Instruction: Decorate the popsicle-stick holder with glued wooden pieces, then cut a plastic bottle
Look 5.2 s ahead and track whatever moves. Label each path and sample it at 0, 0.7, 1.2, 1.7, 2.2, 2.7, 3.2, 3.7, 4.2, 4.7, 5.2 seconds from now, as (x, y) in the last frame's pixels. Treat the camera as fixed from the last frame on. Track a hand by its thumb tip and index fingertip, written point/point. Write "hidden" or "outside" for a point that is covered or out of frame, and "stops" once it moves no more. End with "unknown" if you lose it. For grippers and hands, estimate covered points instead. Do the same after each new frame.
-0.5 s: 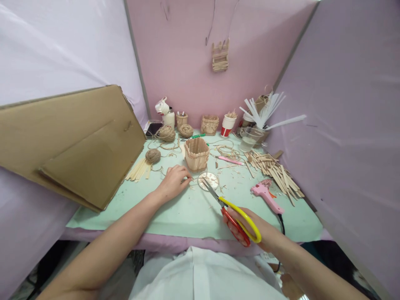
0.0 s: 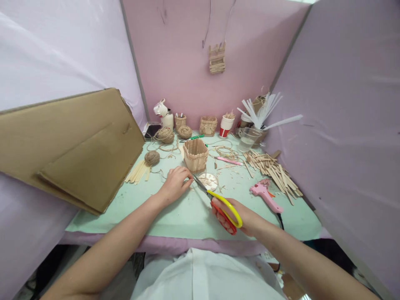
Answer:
popsicle-stick holder with twine decoration: (196, 155) (196, 155) (196, 155) (195, 156) (181, 140) (183, 150) (196, 150) (207, 143) (205, 145) (200, 147) (197, 149)
red and yellow scissors: (225, 211) (217, 207) (232, 148) (229, 150) (225, 151) stops
left hand: (192, 178)/(192, 182) (185, 176)/(185, 180) (193, 171)/(182, 144) (198, 167)/(186, 141) (176, 146)/(184, 137) (164, 149)/(185, 152) (180, 145)/(189, 147) (188, 160)/(190, 155) (172, 145)/(172, 145) (178, 145)/(174, 143) (177, 146)/(178, 149)

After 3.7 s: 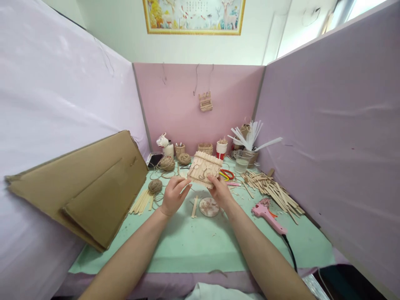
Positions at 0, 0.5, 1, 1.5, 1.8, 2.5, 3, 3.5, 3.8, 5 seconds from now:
popsicle-stick holder with twine decoration: (204, 169) (202, 171) (199, 173) (196, 175) (197, 175) (197, 176) (197, 176) (195, 178) (193, 178) (198, 178)
left hand: (189, 186)/(191, 181) (174, 174)/(175, 173) (179, 173)/(176, 171) (179, 174)/(179, 176) (182, 177)/(184, 175) (180, 179)/(183, 173) (180, 181)/(186, 177) (179, 181)/(180, 185) (178, 182)/(178, 188) (189, 181)/(188, 184)
right hand: (208, 175)/(209, 170) (206, 176)/(207, 172) (203, 179)/(204, 173) (203, 180)/(200, 175) (203, 180)/(199, 175) (202, 181)/(200, 175) (202, 181)/(200, 176) (200, 184)/(200, 176) (199, 185)/(200, 175) (200, 179)/(202, 176)

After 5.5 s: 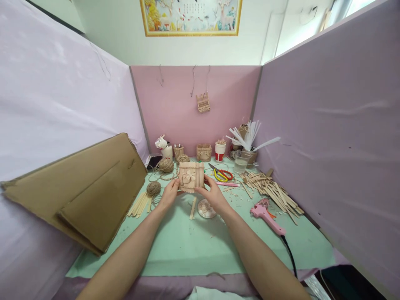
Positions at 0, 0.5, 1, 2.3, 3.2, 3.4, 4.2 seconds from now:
left hand: (181, 178)/(184, 182) (183, 185)/(184, 182) (183, 194)/(186, 189) (203, 204)/(204, 205) (202, 203)/(203, 204) (201, 202)/(203, 203) (203, 192)/(201, 201)
right hand: (196, 188)/(200, 174) (198, 188)/(197, 173) (203, 189)/(200, 181) (211, 202)/(208, 204) (211, 202)/(208, 207) (210, 201)/(209, 206) (205, 196)/(204, 199)

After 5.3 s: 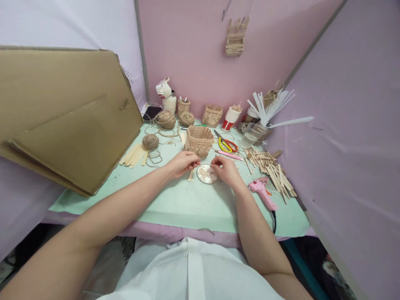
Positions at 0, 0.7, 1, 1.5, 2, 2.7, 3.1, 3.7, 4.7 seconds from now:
pink hot glue gun: (261, 192) (261, 192) (261, 192) (261, 192) (261, 192) (261, 192) (261, 192) (266, 185) (275, 172)
left hand: (201, 161)/(199, 162) (206, 163)/(205, 160) (206, 165)/(206, 157) (207, 164)/(204, 161) (209, 164)/(205, 161) (210, 163)/(205, 160) (203, 156)/(199, 154) (203, 160)/(200, 158) (205, 161)/(200, 159)
right hand: (213, 166)/(211, 166) (210, 162)/(208, 162) (207, 163)/(204, 163) (206, 163)/(203, 164) (207, 162)/(205, 162) (207, 162)/(206, 162) (207, 181)/(203, 183) (242, 172)/(240, 175) (273, 174)/(266, 173)

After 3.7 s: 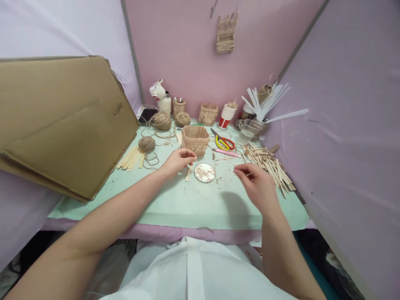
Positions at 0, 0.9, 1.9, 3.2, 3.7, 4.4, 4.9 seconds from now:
pink hot glue gun: (263, 180) (270, 167) (226, 170) (225, 171) (224, 171) (250, 183) (252, 191)
right hand: (236, 169)/(235, 172) (267, 169)/(261, 169) (226, 169)/(218, 181) (226, 169)/(220, 184) (225, 169)/(219, 184) (251, 187)/(255, 186) (203, 190)/(202, 192)

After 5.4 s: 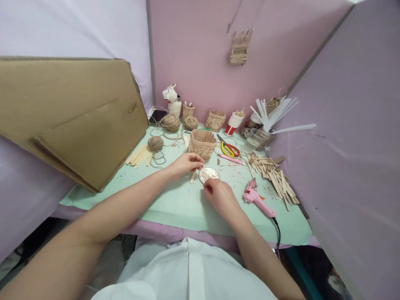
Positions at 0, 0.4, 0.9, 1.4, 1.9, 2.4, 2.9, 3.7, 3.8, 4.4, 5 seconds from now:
small wooden piece: (204, 163) (204, 162) (204, 162) (204, 162) (204, 162) (204, 162) (202, 156) (197, 148) (197, 148) (198, 150) (199, 154)
small wooden piece: hidden (207, 162) (206, 162) (206, 162) (206, 162) (206, 162) (202, 156) (197, 148) (198, 148) (200, 150) (200, 155)
left hand: (206, 166)/(204, 164) (205, 163)/(203, 161) (205, 163)/(203, 162) (205, 163)/(203, 162) (205, 164)/(204, 162) (205, 164)/(204, 161) (205, 156)/(201, 155) (199, 148)/(195, 147) (200, 148)/(195, 147) (199, 148)/(197, 148) (199, 152)/(199, 153)
right hand: (210, 186)/(204, 190) (208, 162)/(206, 162) (207, 163)/(205, 163) (207, 163)/(205, 163) (207, 163)/(205, 163) (207, 163)/(205, 164) (214, 157)/(212, 159) (212, 166)/(218, 176) (209, 159)/(215, 172) (200, 151)/(199, 154) (199, 155)/(198, 159)

